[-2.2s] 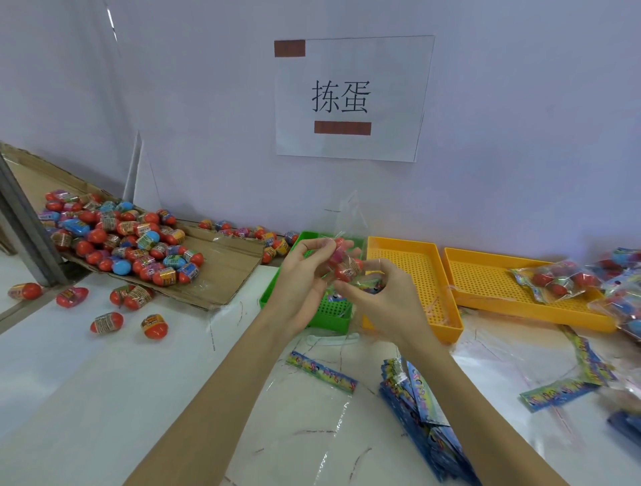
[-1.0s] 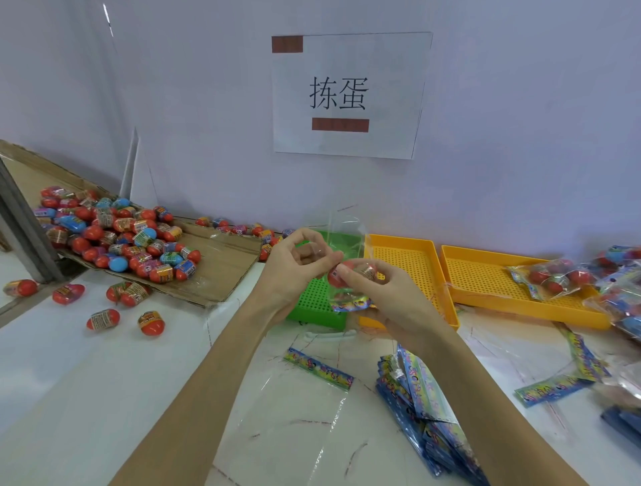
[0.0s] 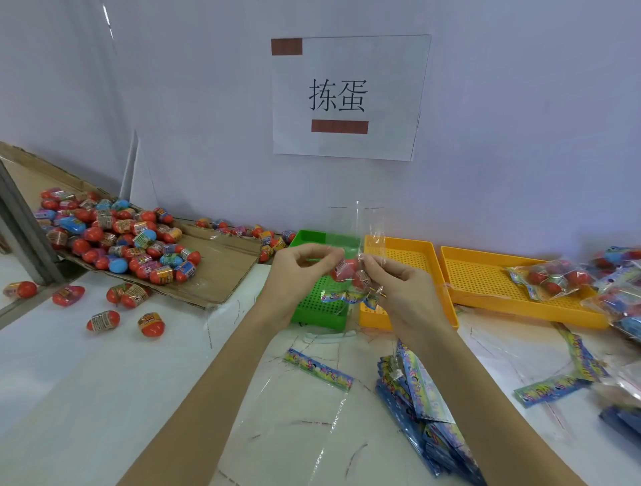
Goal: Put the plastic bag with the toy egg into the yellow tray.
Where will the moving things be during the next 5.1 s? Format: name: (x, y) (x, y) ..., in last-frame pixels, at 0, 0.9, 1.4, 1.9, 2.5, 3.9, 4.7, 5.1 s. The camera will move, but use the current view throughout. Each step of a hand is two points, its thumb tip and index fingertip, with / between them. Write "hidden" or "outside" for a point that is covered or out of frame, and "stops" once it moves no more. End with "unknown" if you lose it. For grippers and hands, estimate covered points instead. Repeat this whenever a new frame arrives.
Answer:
clear plastic bag with colorful header and toy eggs: (354, 267) (342, 275) (333, 285) (338, 285) (346, 288) (352, 288) (332, 280) (325, 277)
red toy egg with yellow-brown label: (150, 325) (150, 325) (150, 325) (217, 248) (381, 253) (358, 271) (326, 263) (314, 260)
red toy egg with blue label: (184, 272) (184, 272) (184, 272) (184, 272) (184, 272) (184, 272) (184, 272) (227, 249)
left hand: (340, 254)/(339, 253) (337, 253)/(326, 260) (324, 255)/(311, 257) (322, 255)/(314, 252) (361, 272)/(356, 255) (350, 256)/(365, 250) (309, 263)/(308, 249) (331, 261)/(313, 242)
right hand: (366, 259)/(356, 259) (362, 267)/(363, 251) (163, 309)/(143, 292) (208, 260)/(199, 238) (381, 260)/(374, 236) (362, 272)/(361, 261) (259, 241)/(244, 235) unknown

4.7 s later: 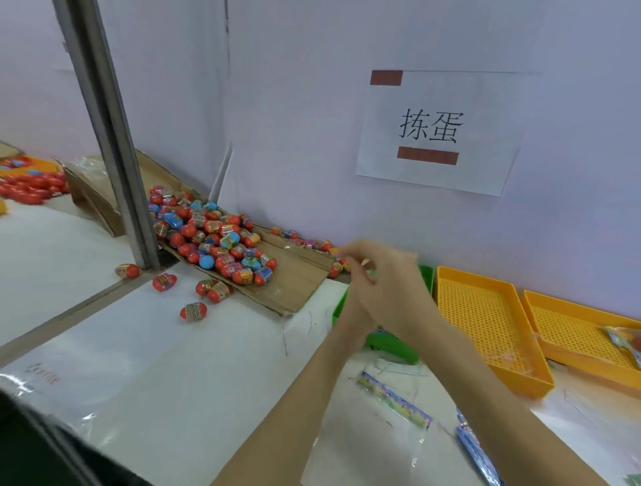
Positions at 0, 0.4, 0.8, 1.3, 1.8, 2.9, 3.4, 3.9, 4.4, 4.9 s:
clear plastic bag with colorful header and toy eggs: (411, 309) (401, 303) (415, 310) (438, 320) (456, 316) (469, 333) (476, 353) (472, 359) (471, 365) (468, 370)
red toy egg with yellow-brown label: (405, 290) (390, 285) (406, 295) (429, 309) (441, 308) (452, 313) (459, 334) (458, 339) (456, 333) (461, 349)
red toy egg with blue label: (262, 276) (303, 260) (343, 245) (463, 297) (459, 306) (467, 325) (476, 347) (470, 353) (463, 349) (466, 365)
left hand: (387, 287)/(385, 273) (410, 289)/(391, 266) unknown

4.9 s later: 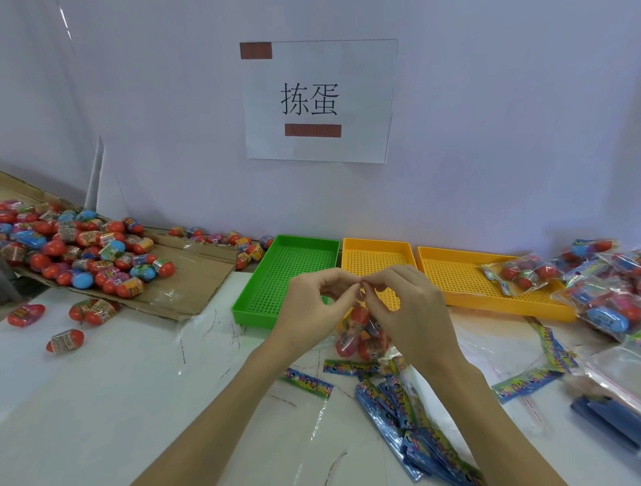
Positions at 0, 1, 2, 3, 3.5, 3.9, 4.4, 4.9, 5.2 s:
clear plastic bag with colorful header and toy eggs: (361, 333) (341, 319) (341, 325) (343, 328) (345, 320) (363, 323) (366, 323) (367, 323) (369, 331)
red toy egg with yellow-brown label: (358, 314) (335, 301) (339, 309) (343, 312) (343, 303) (353, 305) (355, 307) (356, 307) (346, 317)
red toy egg with blue label: (375, 327) (354, 311) (357, 322) (359, 325) (360, 314) (374, 313) (377, 314) (377, 313) (368, 316)
left hand: (356, 290)/(363, 286) (318, 273)/(325, 270) (330, 276)/(336, 273) (333, 276)/(340, 273) (328, 270)/(335, 265) (339, 287)/(337, 278) (329, 291)/(337, 279) (324, 291)/(336, 291) (357, 291)/(346, 288)
right hand: (368, 289)/(367, 285) (471, 284)/(472, 285) (430, 287)/(417, 289) (400, 290)/(398, 279) (370, 286)/(371, 288) (389, 284)/(385, 282) (391, 287)/(385, 279) (407, 291)/(387, 290) (376, 292)/(365, 285)

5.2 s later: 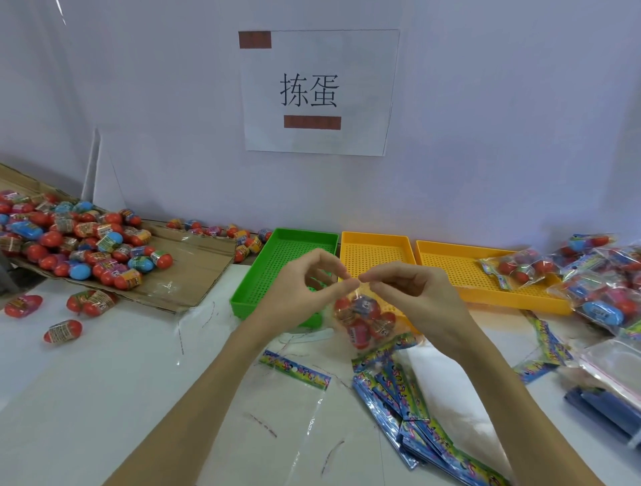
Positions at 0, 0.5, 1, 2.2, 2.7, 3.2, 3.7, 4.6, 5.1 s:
clear plastic bag with colorful header and toy eggs: (368, 323) (350, 296) (353, 334) (360, 298) (358, 299) (355, 300) (350, 320) (350, 297) (351, 294)
red toy egg with yellow-brown label: (345, 309) (327, 293) (333, 323) (342, 304) (340, 308) (334, 307) (330, 321) (342, 275) hidden
red toy egg with blue label: (367, 308) (344, 281) (355, 320) (354, 288) (350, 288) (345, 288) (349, 307) (357, 289) (363, 294)
left hand: (356, 283)/(345, 280) (336, 260)/(335, 261) (353, 289)/(353, 287) (342, 262)/(342, 263) (339, 258)/(344, 271) (338, 254)/(335, 271) (360, 275)/(348, 266) (334, 261)/(337, 262) (353, 278)/(352, 268)
right hand: (374, 284)/(364, 277) (385, 273)/(379, 274) (367, 300)/(363, 287) (390, 268)/(385, 267) (389, 266)/(387, 276) (388, 270)/(384, 276) (350, 290)/(347, 284) (377, 265)/(372, 267) (386, 262)/(376, 264)

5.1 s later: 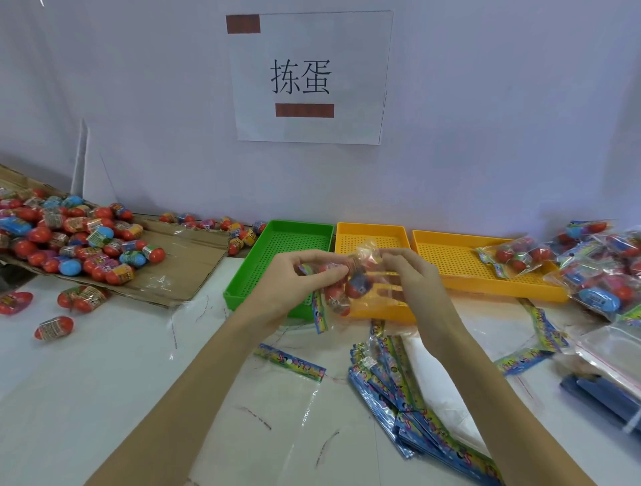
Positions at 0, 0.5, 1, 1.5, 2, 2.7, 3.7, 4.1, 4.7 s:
clear plastic bag with colorful header and toy eggs: (346, 286) (359, 272) (356, 279) (358, 251) (342, 261) (356, 276) (349, 289) (352, 278) (355, 284)
red toy egg with blue label: (358, 285) (371, 280) (369, 290) (363, 271) (358, 253) (369, 269) (343, 278) (340, 267) (347, 271)
left hand: (347, 269)/(346, 259) (332, 250)/(344, 254) (332, 253)/(334, 269) (335, 252)/(344, 242) (328, 247)/(329, 242) (324, 240)/(323, 250) (342, 254)/(339, 258) (333, 245)/(333, 242) (331, 244)/(333, 254)
right hand: (381, 252)/(370, 255) (395, 246)/(384, 249) (387, 253)/(377, 256) (400, 236)/(387, 232) (372, 257)/(368, 245) (390, 247)/(383, 244) (379, 258)/(375, 255) (394, 235)/(372, 244) (381, 246)/(383, 268)

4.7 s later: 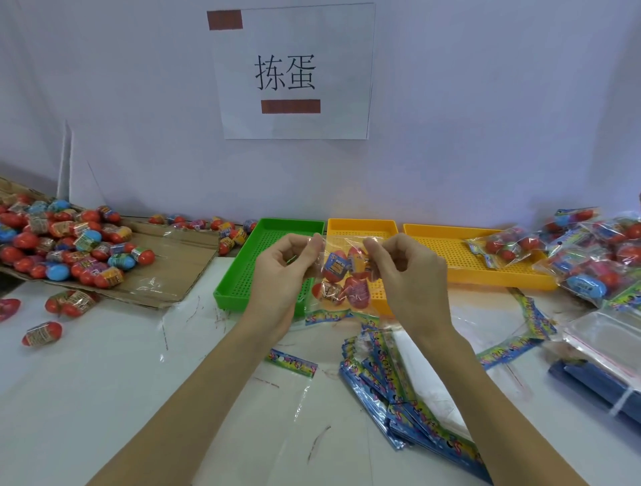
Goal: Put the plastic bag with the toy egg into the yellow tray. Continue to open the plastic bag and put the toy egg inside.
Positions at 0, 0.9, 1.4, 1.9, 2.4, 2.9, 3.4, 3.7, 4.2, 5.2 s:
clear plastic bag with colorful header and toy eggs: (344, 279) (334, 276) (333, 286) (313, 263) (324, 267) (427, 237) (504, 248) stops
red toy egg with blue label: (335, 267) (322, 270) (318, 288) (298, 269) (307, 273) (426, 239) hidden hidden hidden hidden
empty clear plastic bag with colorful header: hidden hidden hidden hidden hidden (418, 365) (418, 365) (419, 355) (354, 253) (336, 247)
left hand: (318, 240)/(322, 250) (300, 246)/(297, 244) (318, 240)/(321, 249) (273, 224)/(280, 239) (288, 222)/(292, 235) (286, 237)/(295, 245) (405, 352)/(414, 328) (397, 345)/(402, 342) (320, 254)/(334, 259) (317, 237)/(302, 271)
right hand: (368, 240)/(371, 262) (346, 256)/(345, 250) (351, 260)/(349, 267) (337, 271)/(327, 280) (353, 242)/(344, 258) (451, 219)/(447, 225) (419, 254)/(408, 240) (419, 257)/(403, 244) (380, 244)/(373, 246) (357, 248)/(341, 252)

